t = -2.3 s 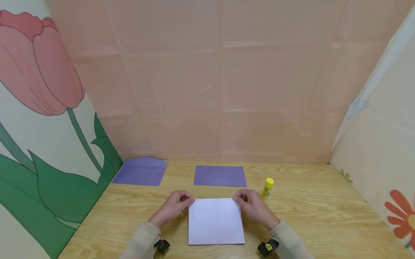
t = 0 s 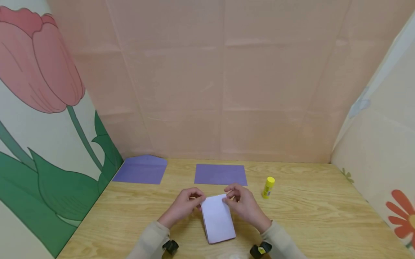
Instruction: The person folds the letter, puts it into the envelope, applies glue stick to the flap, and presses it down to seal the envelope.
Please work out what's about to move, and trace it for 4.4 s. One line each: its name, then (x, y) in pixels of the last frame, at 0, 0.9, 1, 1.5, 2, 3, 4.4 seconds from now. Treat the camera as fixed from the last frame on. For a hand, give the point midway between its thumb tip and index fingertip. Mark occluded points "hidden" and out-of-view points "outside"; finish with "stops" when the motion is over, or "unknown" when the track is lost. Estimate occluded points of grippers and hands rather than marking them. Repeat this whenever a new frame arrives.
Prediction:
white letter paper: (218, 219) (219, 223) (219, 223) (220, 218) (219, 225) (214, 200) (218, 202)
left hand: (213, 199) (218, 203) (218, 202) (217, 199) (220, 199) (207, 191) (200, 193)
right hand: (232, 197) (230, 199) (230, 199) (230, 203) (227, 209) (235, 198) (236, 199)

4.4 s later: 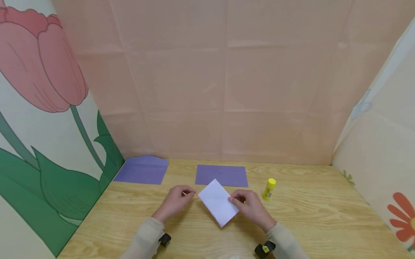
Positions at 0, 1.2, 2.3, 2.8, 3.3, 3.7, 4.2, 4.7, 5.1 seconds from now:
white letter paper: (219, 203) (221, 202) (222, 202) (223, 202) (224, 203) (224, 200) (226, 196) (228, 190) (229, 184)
purple envelope with open flap: (143, 170) (146, 177) (171, 201) (188, 206) (203, 210) (211, 213) (211, 212) (213, 214) (215, 214)
left hand: (201, 193) (177, 195) (202, 228) (220, 241) (233, 251) (218, 225) (203, 216) (205, 218) (206, 218)
right hand: (237, 200) (239, 200) (240, 201) (241, 200) (241, 199) (242, 197) (244, 194) (247, 190) (249, 185)

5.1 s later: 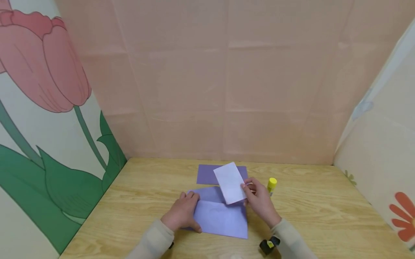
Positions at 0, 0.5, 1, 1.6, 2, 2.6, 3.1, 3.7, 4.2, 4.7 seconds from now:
white letter paper: (230, 183) (228, 181) (224, 189) (221, 194) (218, 197) (235, 180) (229, 182) (229, 188) hidden hidden
purple envelope with open flap: (216, 213) (218, 213) (218, 214) (219, 214) (218, 214) (224, 192) (219, 191) (220, 195) stops
left hand: (207, 217) (210, 215) (210, 215) (209, 217) (209, 216) (202, 188) (211, 199) stops
right hand: (250, 185) (248, 185) (244, 188) (241, 192) (236, 200) (247, 190) (244, 191) (240, 196) stops

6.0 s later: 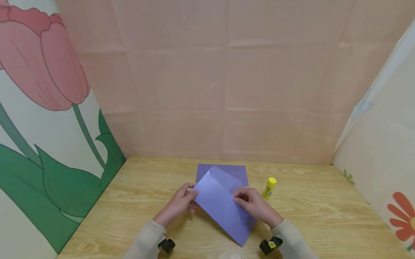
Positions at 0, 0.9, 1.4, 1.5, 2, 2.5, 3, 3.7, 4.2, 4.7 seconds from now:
purple envelope with open flap: (225, 204) (224, 212) (223, 211) (223, 211) (224, 208) (224, 202) stops
left hand: (206, 190) (205, 199) (202, 201) (202, 200) (206, 207) (210, 216) (210, 214) (209, 212) (208, 211) (206, 207)
right hand: (241, 199) (236, 204) (237, 205) (238, 208) (239, 212) (241, 211) (249, 195) (279, 177) (278, 186) (274, 188)

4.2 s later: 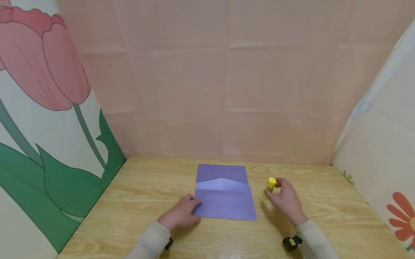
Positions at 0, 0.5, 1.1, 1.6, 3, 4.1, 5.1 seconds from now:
yellow glue stick: (269, 189) (268, 188) (248, 191) (225, 202) (220, 202) (216, 184) (201, 187)
yellow glue stick cap: (272, 181) (270, 181) (248, 180) (221, 191) (197, 189) (182, 197) (182, 197)
left hand: (209, 211) (207, 207) (217, 198) (225, 193) (209, 191) (209, 211) (210, 218)
right hand: (278, 186) (274, 188) (254, 193) (232, 204) (227, 207) (221, 187) (206, 188)

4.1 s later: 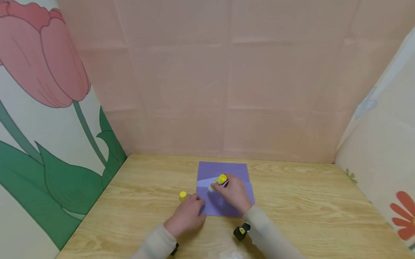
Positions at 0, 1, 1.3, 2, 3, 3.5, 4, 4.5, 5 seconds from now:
yellow glue stick: (217, 183) (202, 185) (209, 186) (227, 189) (247, 188) (252, 187) (248, 188) (237, 184) (239, 185)
left hand: (211, 210) (211, 216) (212, 216) (212, 216) (211, 217) (211, 217) (210, 217) (210, 208) (193, 194)
right hand: (223, 186) (207, 186) (214, 187) (232, 190) (253, 189) (258, 189) (254, 190) (242, 186) (248, 191)

